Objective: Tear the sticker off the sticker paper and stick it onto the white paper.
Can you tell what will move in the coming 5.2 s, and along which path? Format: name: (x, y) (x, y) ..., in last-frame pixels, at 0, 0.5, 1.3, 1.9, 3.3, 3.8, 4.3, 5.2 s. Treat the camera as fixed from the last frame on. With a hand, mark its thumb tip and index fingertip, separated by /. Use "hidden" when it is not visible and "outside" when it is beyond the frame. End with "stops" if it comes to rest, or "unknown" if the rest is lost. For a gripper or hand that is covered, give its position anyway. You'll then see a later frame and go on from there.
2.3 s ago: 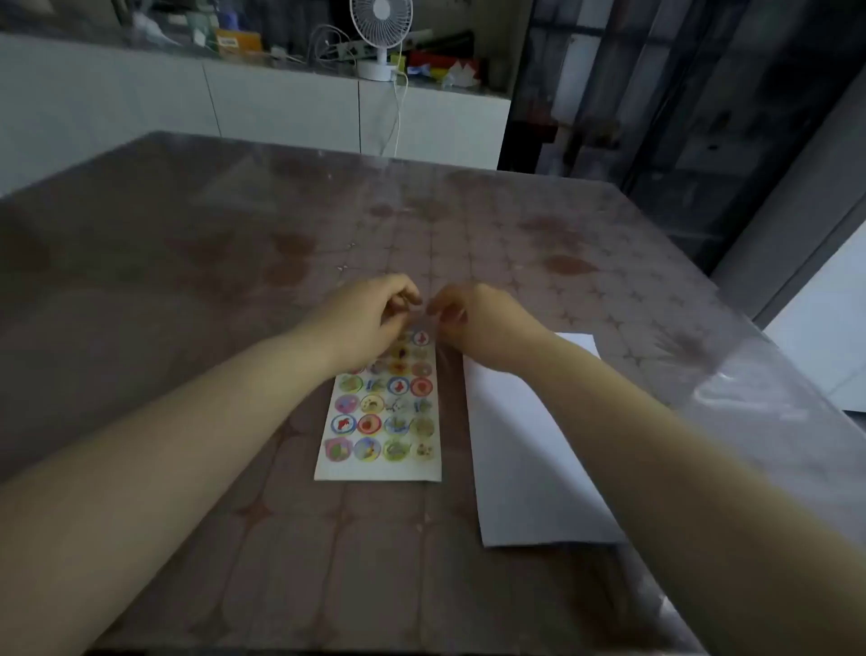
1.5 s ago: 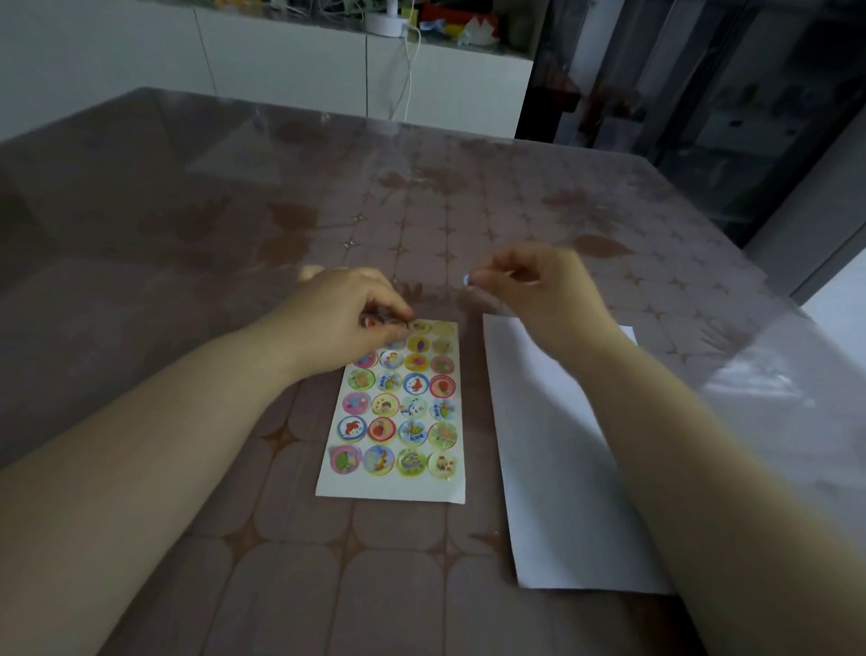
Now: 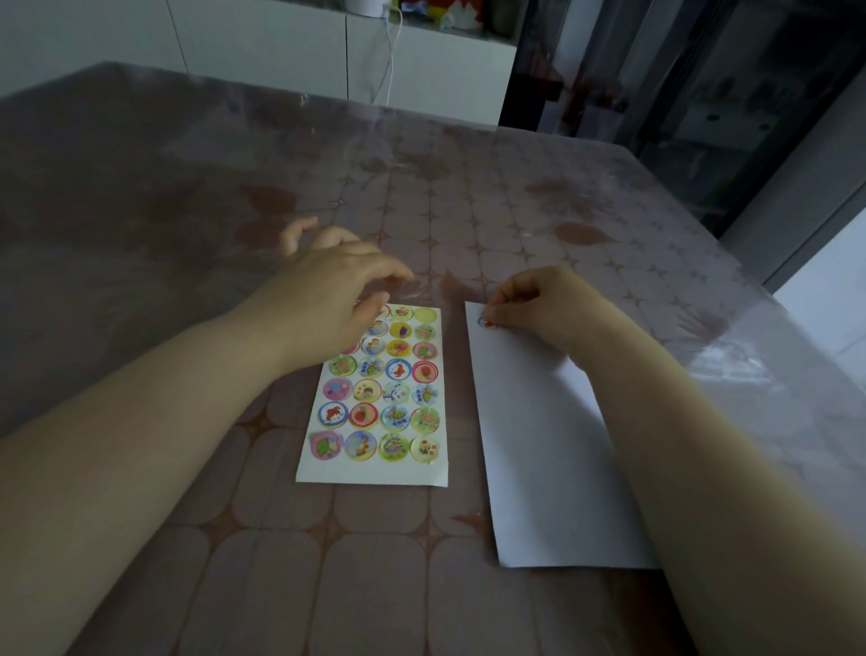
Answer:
round pale yellow sticker with dark figure: (383, 311) hidden hidden (373, 308) (528, 297) (526, 335) (509, 322) (501, 327)
left hand: (390, 285)/(414, 270) (395, 284)/(415, 275) (410, 319)/(386, 281) (421, 400)/(381, 308) (403, 294)/(400, 263) (421, 312)/(419, 266) (406, 309)/(413, 283) (392, 317)/(394, 292)
right hand: (479, 316)/(485, 316) (475, 324)/(507, 313) (425, 294)/(414, 294) (379, 307)/(376, 306) (520, 293)/(528, 297) (520, 332)/(519, 331) (500, 319)/(505, 321) (495, 319)/(501, 323)

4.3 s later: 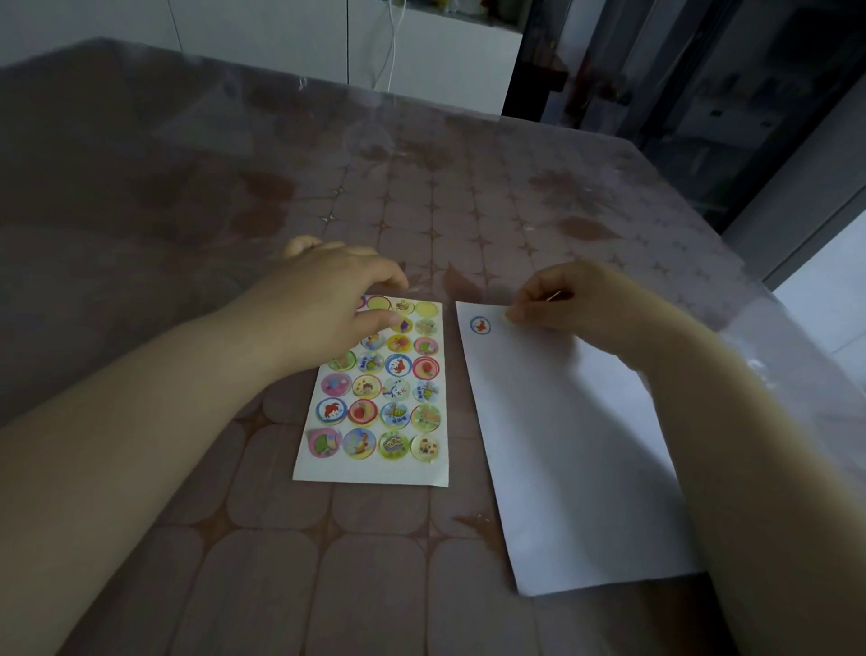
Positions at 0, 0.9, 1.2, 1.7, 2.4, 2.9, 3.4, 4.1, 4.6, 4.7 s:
round pale yellow sticker with dark figure: (511, 318) (504, 323) (508, 322) (506, 321) (402, 294) (373, 305) stops
left hand: (407, 303)/(415, 276) (392, 310)/(394, 285) (385, 293)/(387, 285) (396, 330)/(387, 289) (343, 284)/(363, 270) (370, 328)/(369, 284) (367, 329)/(375, 285) (370, 327)/(385, 289) (373, 326)/(389, 276) (372, 326)/(389, 278)
right hand: (502, 315)/(507, 317) (498, 315)/(504, 318) (500, 314)/(506, 318) (499, 310)/(502, 320) (400, 290)/(410, 297) (373, 296)/(388, 311) (366, 306)/(395, 293) (405, 307)/(397, 298) (399, 305)/(390, 297) (398, 299)/(388, 292)

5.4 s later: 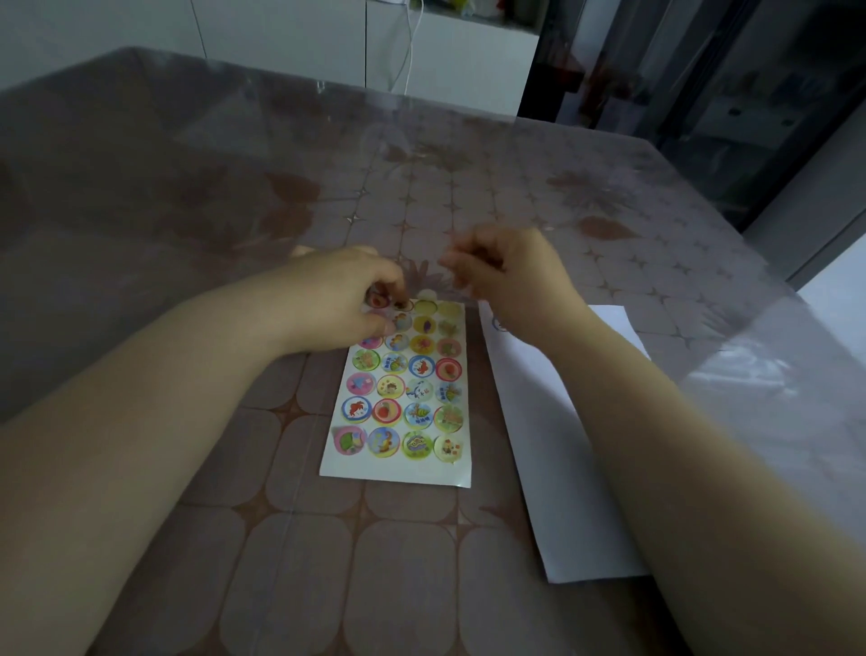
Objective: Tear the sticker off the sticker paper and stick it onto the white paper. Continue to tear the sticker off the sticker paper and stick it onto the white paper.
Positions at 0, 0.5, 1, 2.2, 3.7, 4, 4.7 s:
round yellow cartoon sticker: (426, 295) (419, 302) (493, 280) (530, 323) hidden (548, 314) (548, 314)
round pale yellow sticker with dark figure: (402, 304) (402, 304) (402, 304) (402, 304) (397, 303) (442, 266) (556, 323)
left hand: (402, 322)/(414, 291) (400, 317)/(419, 293) (406, 313)/(433, 274) (408, 318)/(419, 285) (407, 364)/(388, 283) (405, 364)/(389, 277) (420, 353)/(419, 279)
right hand: (443, 254)/(444, 264) (431, 293)/(421, 287) (497, 279)/(490, 264) (524, 311)/(522, 272) (396, 298)/(389, 296) (437, 263)/(438, 258) (550, 316)/(557, 317)

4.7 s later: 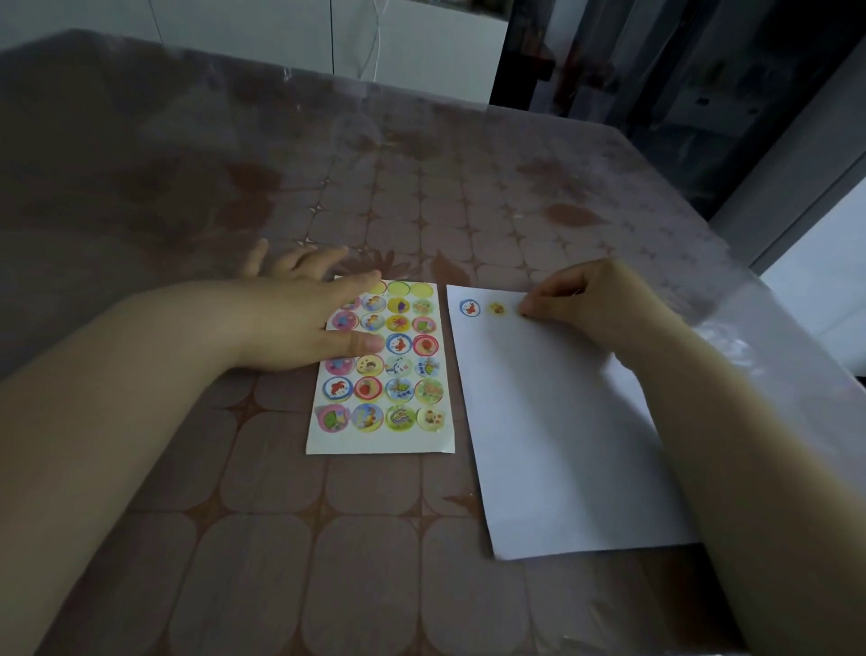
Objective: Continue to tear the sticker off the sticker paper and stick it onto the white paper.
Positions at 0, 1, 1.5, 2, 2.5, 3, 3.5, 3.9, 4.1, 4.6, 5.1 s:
round pale yellow sticker with dark figure: (522, 310) (537, 296) stops
round sticker with red ring: (338, 292) (338, 292) (344, 285) (358, 254) (591, 297) (574, 300) stops
round pink and green sticker: hidden (351, 299) (351, 299) (351, 299) (351, 299) (351, 299) (351, 299) (351, 299) (351, 299) (356, 295) (369, 267)
left hand: (382, 344)/(384, 269) (335, 276)/(346, 239) (356, 300)/(338, 229) (362, 333)/(345, 261) (372, 327)/(347, 247) (373, 325)/(362, 258) (373, 331)/(361, 253) (370, 324)/(358, 247) (365, 324)/(356, 246) (361, 337)/(352, 265) (363, 343)/(353, 262)
right hand: (517, 303)/(523, 304) (529, 300)/(547, 292) (363, 279)/(341, 263) (365, 249)/(359, 252) (582, 298)/(592, 291) (568, 293)/(572, 292) (568, 297)/(575, 290) (578, 317)/(568, 301) (572, 278)/(565, 262) (348, 286)/(340, 269) (366, 261)/(364, 259)

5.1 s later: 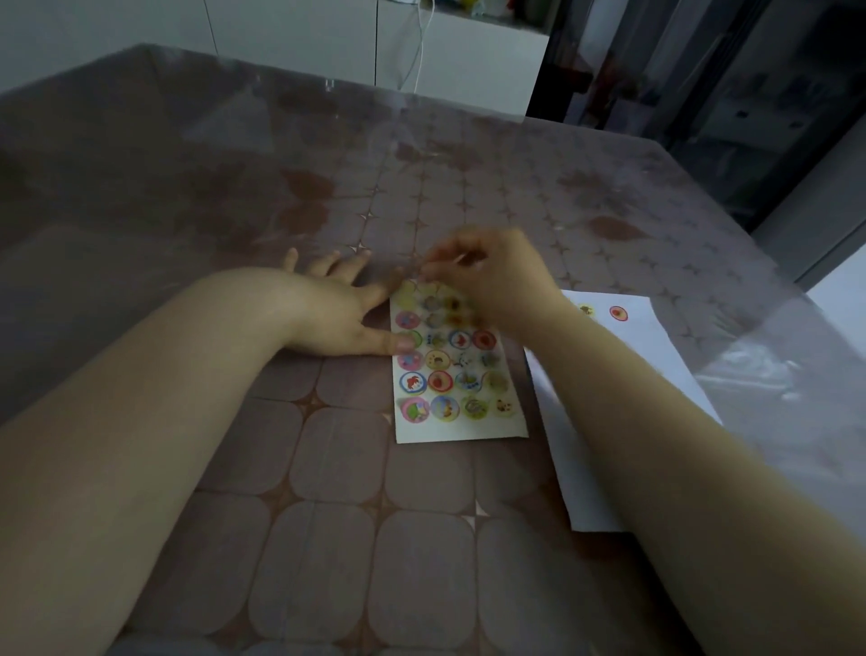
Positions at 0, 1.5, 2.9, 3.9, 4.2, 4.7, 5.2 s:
round pink and green sticker: (422, 273) (538, 325) (538, 325) (538, 325) hidden hidden hidden
round pale blue sticker: (432, 303) (432, 303) (568, 323) (565, 329) hidden hidden hidden
left hand: (413, 346)/(403, 268) (420, 349)/(407, 260) (421, 341)/(431, 267) (417, 343)/(432, 267) (430, 333)/(444, 264) (447, 344)/(443, 274) (450, 344)/(451, 272)
right hand: (420, 268)/(418, 266) (523, 287)/(537, 294) (563, 314)/(563, 322) (566, 310)/(576, 307) (462, 303)/(457, 288) (454, 298)/(448, 294) (468, 303)/(466, 291)

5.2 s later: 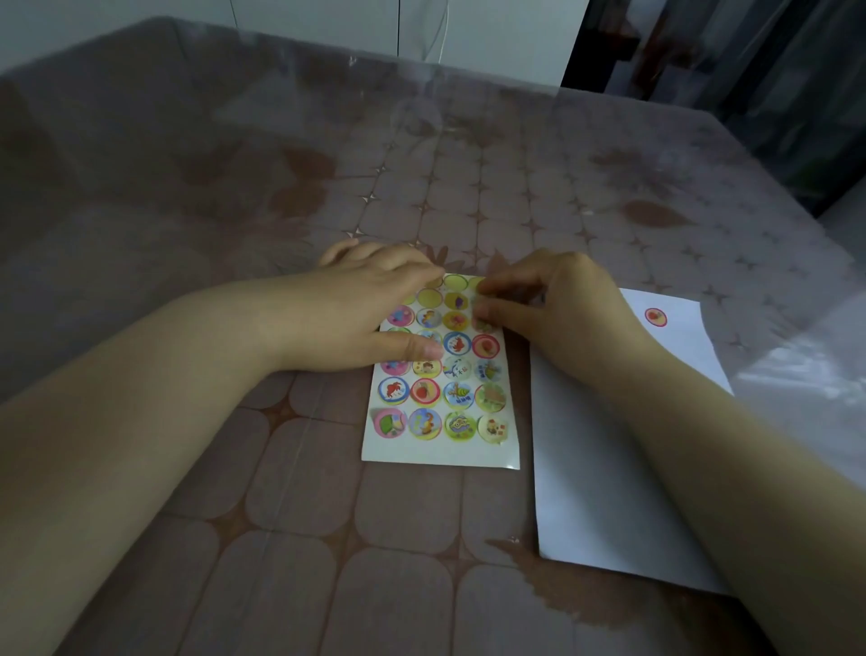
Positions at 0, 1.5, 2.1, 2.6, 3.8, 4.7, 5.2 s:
round yellow sticker with purple fruit: (457, 302) hidden (459, 291) (458, 289) (456, 282) (628, 338) (624, 338)
left hand: (443, 351)/(456, 263) (442, 358)/(448, 254) (447, 357)/(459, 253) (449, 357)/(459, 258) (454, 368)/(460, 267) (437, 348)/(463, 274) (439, 358)/(461, 276)
right hand: (473, 300)/(472, 286) (452, 289)/(447, 271) (455, 293)/(451, 259) (452, 297)/(443, 257) (460, 283)/(456, 265) (612, 327)/(615, 332) (609, 342)/(656, 323)

